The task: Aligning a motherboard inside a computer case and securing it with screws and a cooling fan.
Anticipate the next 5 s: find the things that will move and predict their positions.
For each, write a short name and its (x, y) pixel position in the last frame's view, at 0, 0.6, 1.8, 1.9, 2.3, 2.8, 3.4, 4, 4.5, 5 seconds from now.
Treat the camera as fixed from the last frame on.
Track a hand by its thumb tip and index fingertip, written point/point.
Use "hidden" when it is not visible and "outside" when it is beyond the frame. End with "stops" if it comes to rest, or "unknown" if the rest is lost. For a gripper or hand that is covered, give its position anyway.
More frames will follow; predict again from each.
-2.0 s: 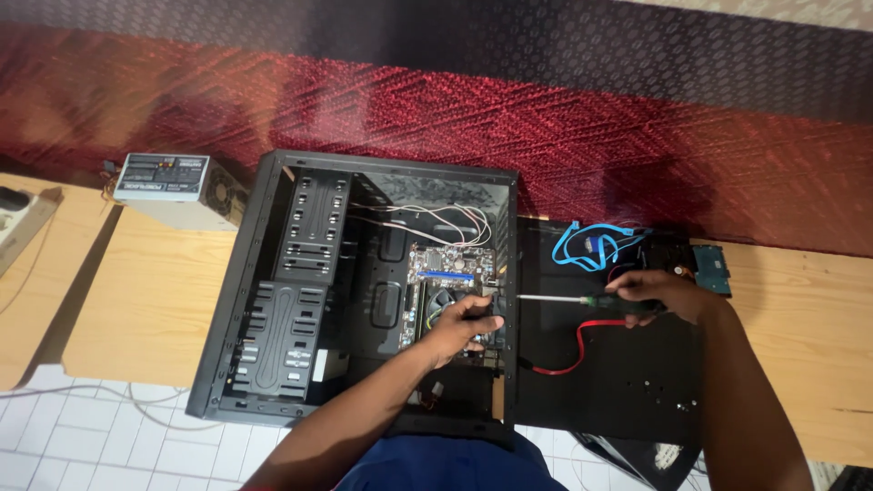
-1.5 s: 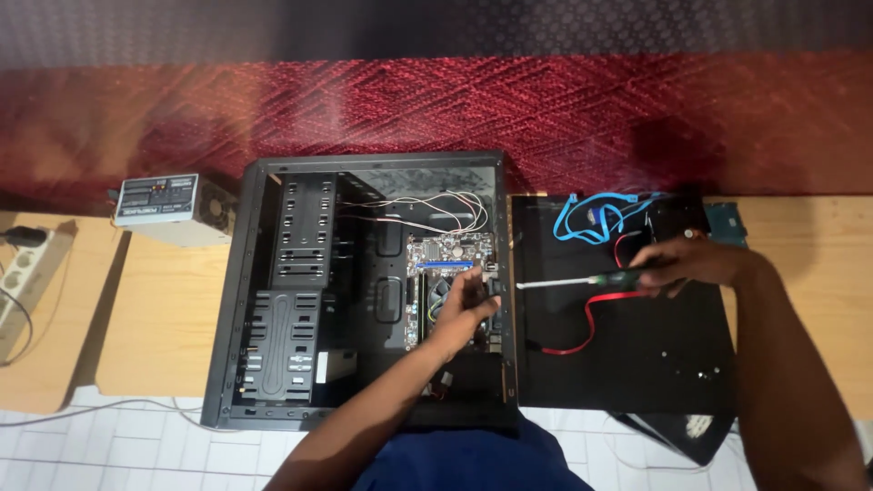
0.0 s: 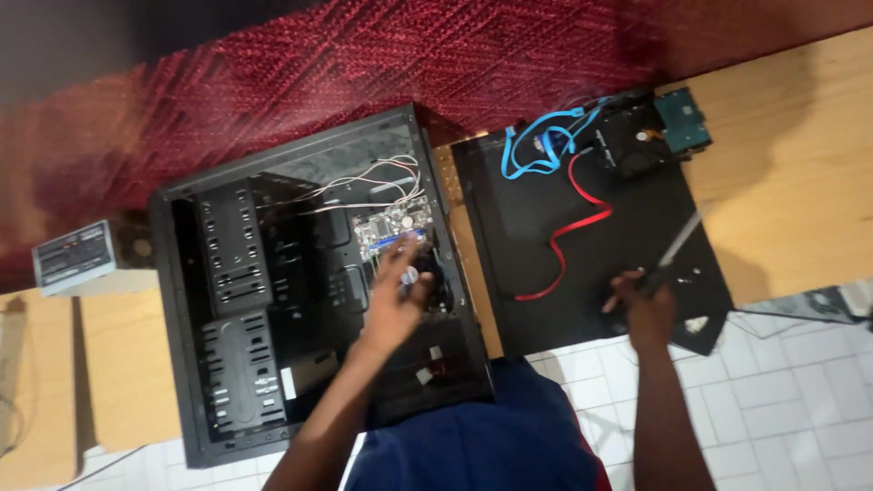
green-handled screwdriver: (663, 265) (583, 207) (479, 281) (481, 310) (490, 323) (509, 351) (462, 379) (456, 374) (561, 295) (619, 292)
small metal screw: hidden hidden (336, 334) (312, 336) (317, 355) (367, 367) (375, 364) (393, 358) (537, 226) (608, 213)
left hand: (424, 277)/(419, 240) (399, 290)/(397, 273) (340, 329)/(338, 332) (313, 348)/(316, 326) (318, 366)/(305, 343) (339, 400)/(334, 393) (348, 394)/(357, 377) (386, 387)/(407, 371) (426, 322)/(431, 296) (448, 293)/(444, 293)
right hand: (615, 280)/(621, 278) (565, 245)/(582, 238) (498, 323)/(488, 281) (511, 341)/(496, 290) (530, 352)/(503, 296) (563, 384)/(544, 334) (490, 405)/(466, 375) (484, 413)/(475, 388) (572, 336)/(556, 298) (622, 324)/(617, 294)

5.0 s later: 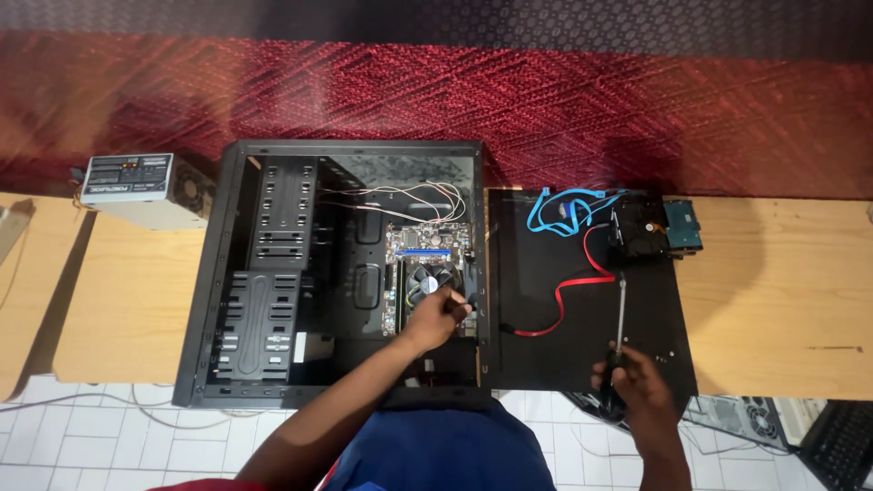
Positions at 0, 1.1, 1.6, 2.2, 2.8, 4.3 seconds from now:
green-handled screwdriver: (618, 344) (564, 336) (556, 337) (557, 333) (562, 327) (550, 323)
black case fan: (471, 286) (547, 255) hidden hidden hidden hidden
small metal screw: (622, 276) (506, 304) (498, 312) (501, 309) (506, 300) (489, 310)
left hand: (469, 307)/(463, 308) (497, 344)/(460, 294) (499, 346)/(457, 300) (501, 343)/(466, 294) (492, 350)/(463, 299) (483, 352)/(460, 296)
right hand: (616, 371)/(614, 347) (585, 354)/(575, 334) (575, 352)/(563, 331) (575, 347)/(565, 329) (577, 338)/(567, 323) (572, 344)/(569, 313)

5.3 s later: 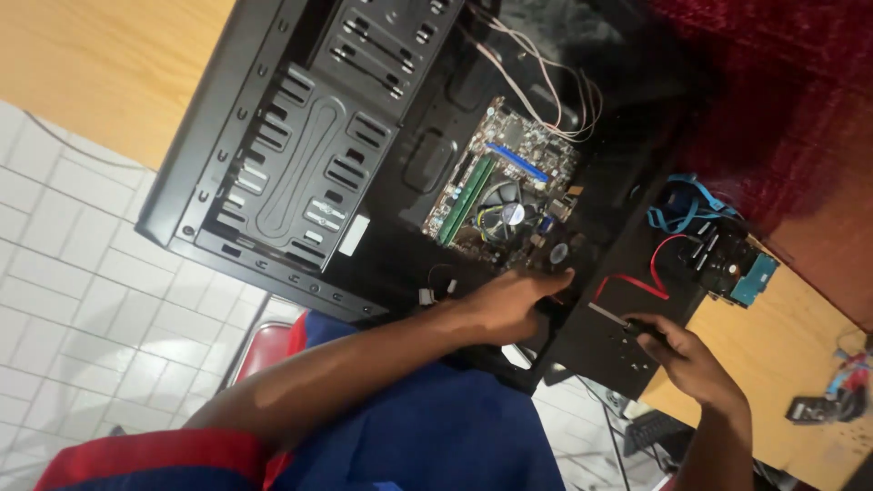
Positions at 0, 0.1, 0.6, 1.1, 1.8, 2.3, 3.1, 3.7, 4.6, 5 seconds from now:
green-handled screwdriver: (628, 325) (628, 324) (642, 333) (643, 342) (642, 337) (641, 334) (632, 324) (636, 327) (634, 324) (628, 321)
black case fan: (559, 254) (556, 252) (552, 249) (545, 246) (544, 246) (551, 250) (578, 273) (583, 278) stops
left hand: (526, 317)/(572, 271) (526, 323)/(569, 270) (539, 321)/(565, 268) (531, 300)/(567, 265) (535, 285)/(555, 285) (549, 281)/(566, 276) (584, 341)/(579, 286) (578, 346)/(570, 275) (567, 320)/(569, 278) (557, 300)/(568, 271)
right hand: (640, 335)/(624, 318) (636, 331)/(623, 317) (650, 347)/(645, 332) (656, 346)/(640, 346) (651, 344)/(639, 340) (645, 355)/(641, 332) (645, 355)/(652, 324) (645, 350)/(662, 327) (645, 361)/(655, 318) (637, 341)/(642, 319)

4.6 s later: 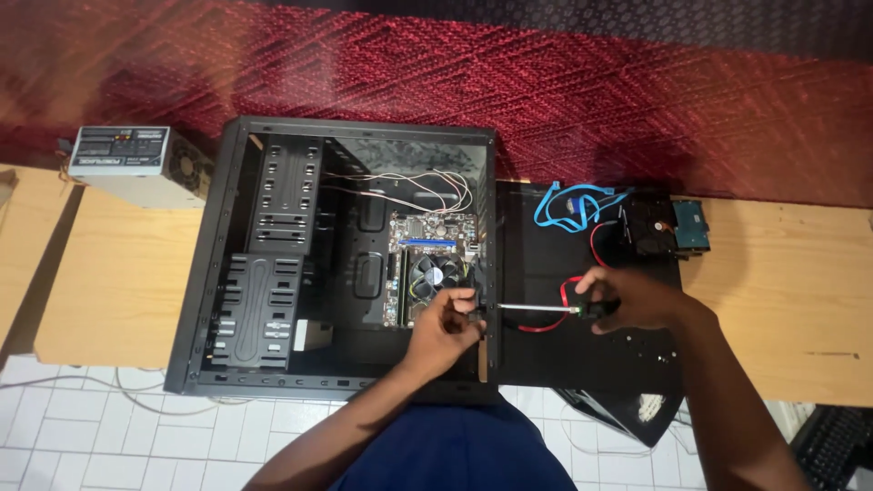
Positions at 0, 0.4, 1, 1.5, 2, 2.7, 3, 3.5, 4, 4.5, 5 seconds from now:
left hand: (484, 328)/(471, 297) (460, 315)/(462, 292) stops
right hand: (595, 335)/(581, 296) (584, 323)/(579, 304) (581, 336)/(585, 302) (574, 313)/(573, 323) (583, 322)/(577, 290) (585, 336)/(571, 295) (586, 324)/(569, 292) (577, 315)/(569, 310) (578, 318)/(572, 304) (577, 321)/(566, 310) (578, 324)/(567, 313)

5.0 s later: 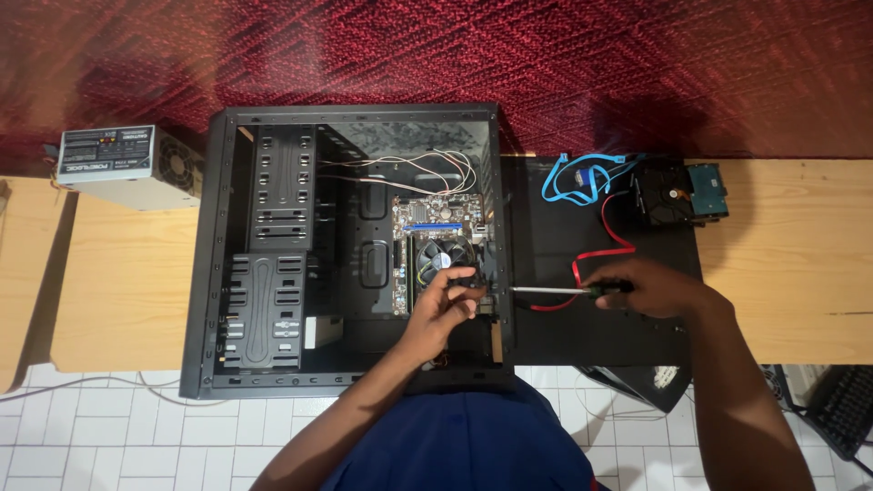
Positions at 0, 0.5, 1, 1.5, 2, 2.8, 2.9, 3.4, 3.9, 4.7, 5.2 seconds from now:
right hand: (594, 303)/(582, 292) (592, 312)/(582, 296) (595, 318)/(585, 299) (590, 320)/(583, 302) (591, 318)/(582, 300) (594, 314)/(584, 295) (595, 314)/(586, 295) (592, 317)/(582, 299) (593, 326)/(582, 308) (593, 295)/(581, 293) (592, 317)/(580, 291)

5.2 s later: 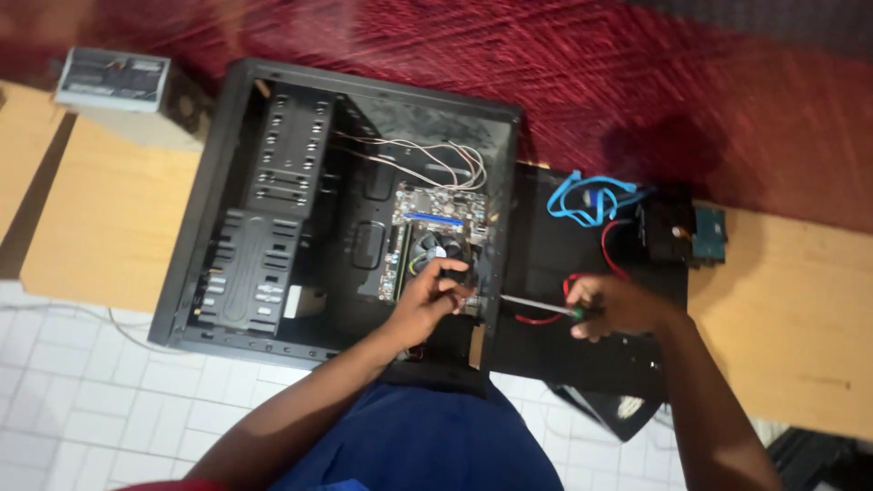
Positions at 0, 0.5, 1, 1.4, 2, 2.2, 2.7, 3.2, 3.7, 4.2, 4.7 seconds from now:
green-handled screwdriver: (565, 311) (572, 308) (575, 298) (572, 300) (573, 296) (573, 296) (575, 298) (577, 306) (715, 317) (629, 320) (616, 309)
left hand: (456, 301)/(464, 270) (457, 300)/(467, 270) (457, 303)/(467, 269) (459, 304)/(467, 272) (457, 300)/(465, 268) (458, 301)/(465, 268) (460, 300)/(467, 269) (461, 298)/(471, 270) (480, 298)/(477, 288) stops
right hand: (576, 336)/(569, 309) (575, 310)/(571, 313) (587, 322)/(582, 288) (580, 295)/(592, 318) (585, 308)/(576, 256) (586, 300)/(574, 262) (587, 314)/(564, 289) (577, 307)/(577, 302) (680, 303)/(683, 295) (613, 332)/(627, 344) (603, 320)/(611, 323)

